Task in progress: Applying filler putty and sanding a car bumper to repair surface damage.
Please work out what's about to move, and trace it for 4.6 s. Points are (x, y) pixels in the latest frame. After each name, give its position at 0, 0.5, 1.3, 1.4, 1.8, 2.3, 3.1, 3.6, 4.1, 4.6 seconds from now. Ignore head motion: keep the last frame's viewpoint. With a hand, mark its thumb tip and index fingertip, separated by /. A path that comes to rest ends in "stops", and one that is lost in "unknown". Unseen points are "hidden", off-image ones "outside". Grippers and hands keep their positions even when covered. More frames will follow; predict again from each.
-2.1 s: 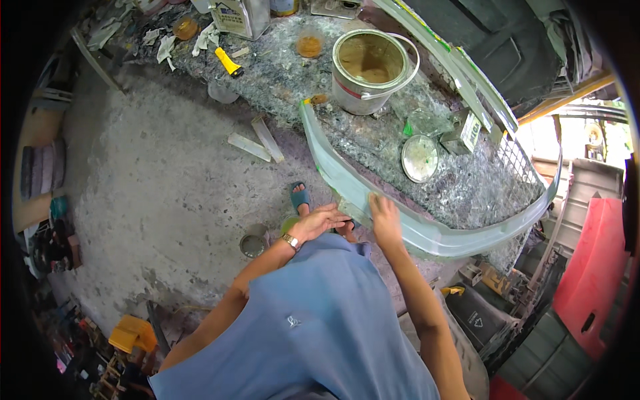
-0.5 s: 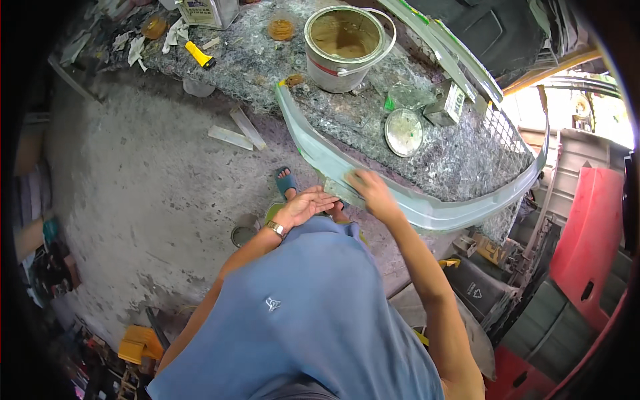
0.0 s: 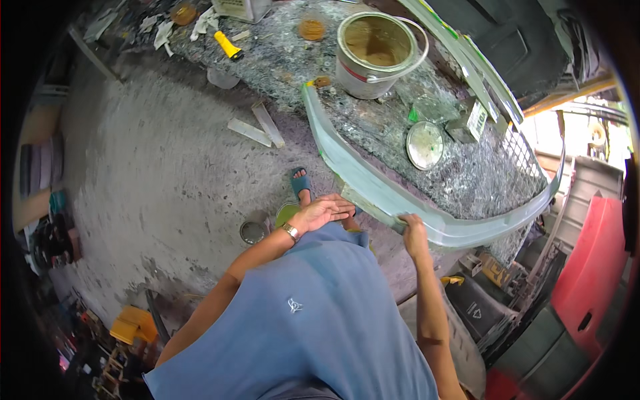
pale green rag: (403, 224) (355, 155) (404, 241) (403, 240) (396, 239) (392, 219) (389, 220) (394, 215) (409, 199) (412, 210)
left hand: (337, 208)/(347, 200) (340, 204)/(349, 196) (287, 244)/(284, 241) (291, 249)/(283, 242) (290, 223)/(291, 225) (270, 243)/(273, 244) (332, 208)/(333, 185) (329, 209)/(334, 188) (289, 259)/(285, 259) (251, 221)/(254, 217)
right hand: (410, 229)/(403, 216) (363, 157)/(350, 145) (401, 233)/(399, 236) (399, 234)/(397, 237) (395, 238)/(394, 237) (399, 222)/(390, 213) (400, 229)/(385, 214) (405, 223)/(389, 208) (419, 206)/(407, 190) (423, 211)/(417, 200)

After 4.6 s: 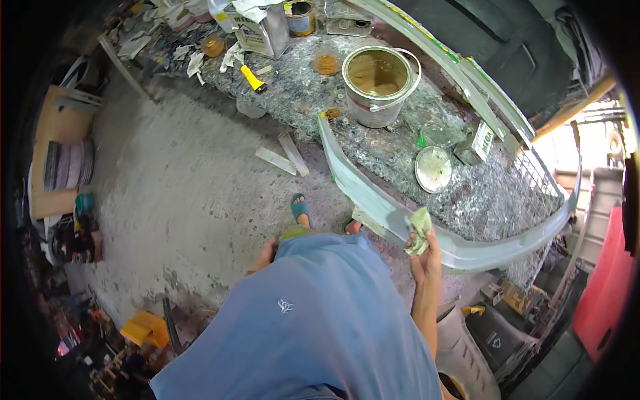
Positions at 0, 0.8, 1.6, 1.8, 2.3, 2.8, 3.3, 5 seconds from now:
pale green rag: (419, 231) (375, 209) (359, 90) (362, 92) (372, 98) stops
short curved fiberglass panel with yellow end: hidden hidden hidden hidden (149, 3) (149, 3) (149, 3) outside
left hand: (272, 239)/(275, 237) (249, 244)/(246, 242) (232, 232)/(236, 236) (217, 228)/(221, 231) (173, 208)/(178, 209) (144, 184)/(149, 186) (135, 139)/(139, 142) (123, 96)/(126, 97)
right hand: (429, 232)/(424, 222) (381, 211)/(381, 197) (372, 115)/(374, 81) (320, 106)/(326, 73) (222, 149)/(227, 141) (181, 104)/(186, 107) (128, 39)/(130, 42) outside

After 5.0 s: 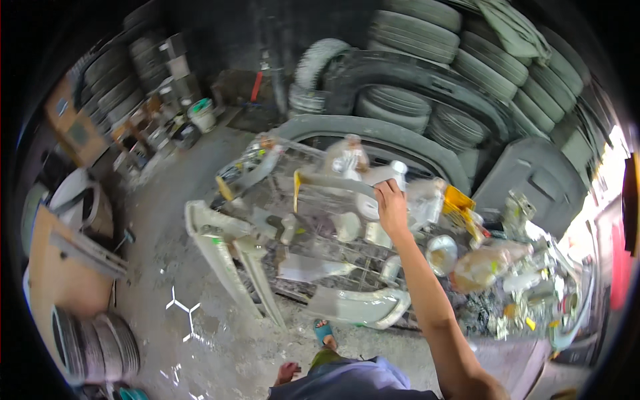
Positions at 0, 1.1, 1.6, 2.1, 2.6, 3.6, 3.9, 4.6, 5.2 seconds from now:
short curved fiberglass panel with yellow end: (338, 184) outside (563, 385) (563, 369) (556, 351) (553, 337) stops
left hand: (297, 365)/(300, 364) (513, 394)/outside (557, 367)/(554, 357) (553, 364)/(554, 347) (553, 342)/(550, 330) (546, 318)/(542, 317) stops
right hand: (379, 197)/(377, 193) outside unknown

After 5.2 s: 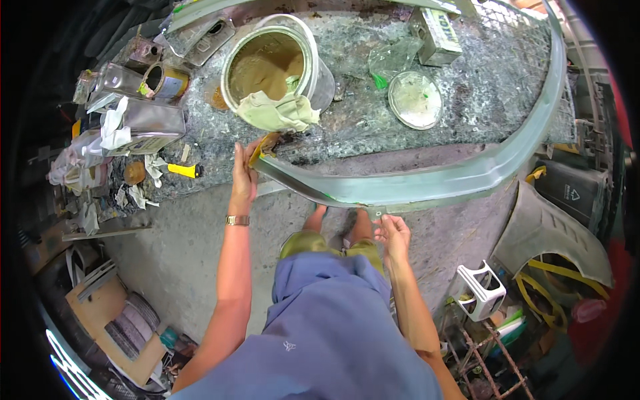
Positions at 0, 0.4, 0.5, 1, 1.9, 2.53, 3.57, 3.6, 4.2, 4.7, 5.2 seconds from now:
long curved grey-green bumper: (490, 171) (490, 171) (490, 171) (490, 171) (490, 171) (490, 171) (490, 171) (490, 171) (510, 184) stops
short curved fiberglass panel with yellow end: (310, 193) (308, 199) (309, 198) (304, 197) (322, 196) (323, 192) (316, 193) (316, 193) (326, 208) stops
left hand: (236, 144)/(263, 138) (221, 157)/(247, 150) (220, 157)/(244, 150) (224, 157)/(246, 150) (244, 156)/(270, 143) (254, 153)/(276, 140) (253, 154)/(271, 142) (253, 154)/(271, 142) (260, 163)/(280, 159) (268, 169)/(292, 168) (263, 175)/(293, 170)
right hand: (386, 216)/(384, 217) (383, 220)/(380, 219) (383, 221)/(378, 221) (382, 220)/(377, 223) (397, 213)/(394, 216) (405, 211)/(394, 210) (405, 210)/(389, 205) (405, 209)/(388, 204) (427, 227)/(414, 210) (430, 227)/(418, 212) (402, 235)/(403, 219)

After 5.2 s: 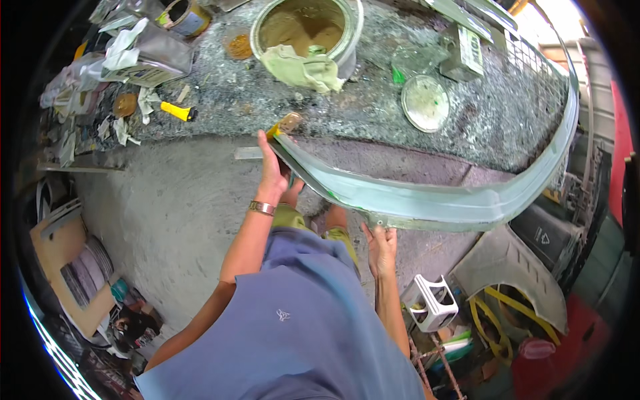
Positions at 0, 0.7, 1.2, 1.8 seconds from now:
long curved grey-green bumper: (492, 206) (494, 210) (489, 201) (467, 192)
short curved fiberglass panel with yellow end: (315, 186) (318, 194) (314, 200) (311, 205)
left hand: (259, 133)/(289, 137) (256, 142)/(286, 140) (262, 151)/(288, 147) (289, 156)/(289, 165)
right hand: (381, 226)/(384, 212) (383, 227)/(380, 224) (385, 234)/(383, 227) (383, 242)/(378, 235)

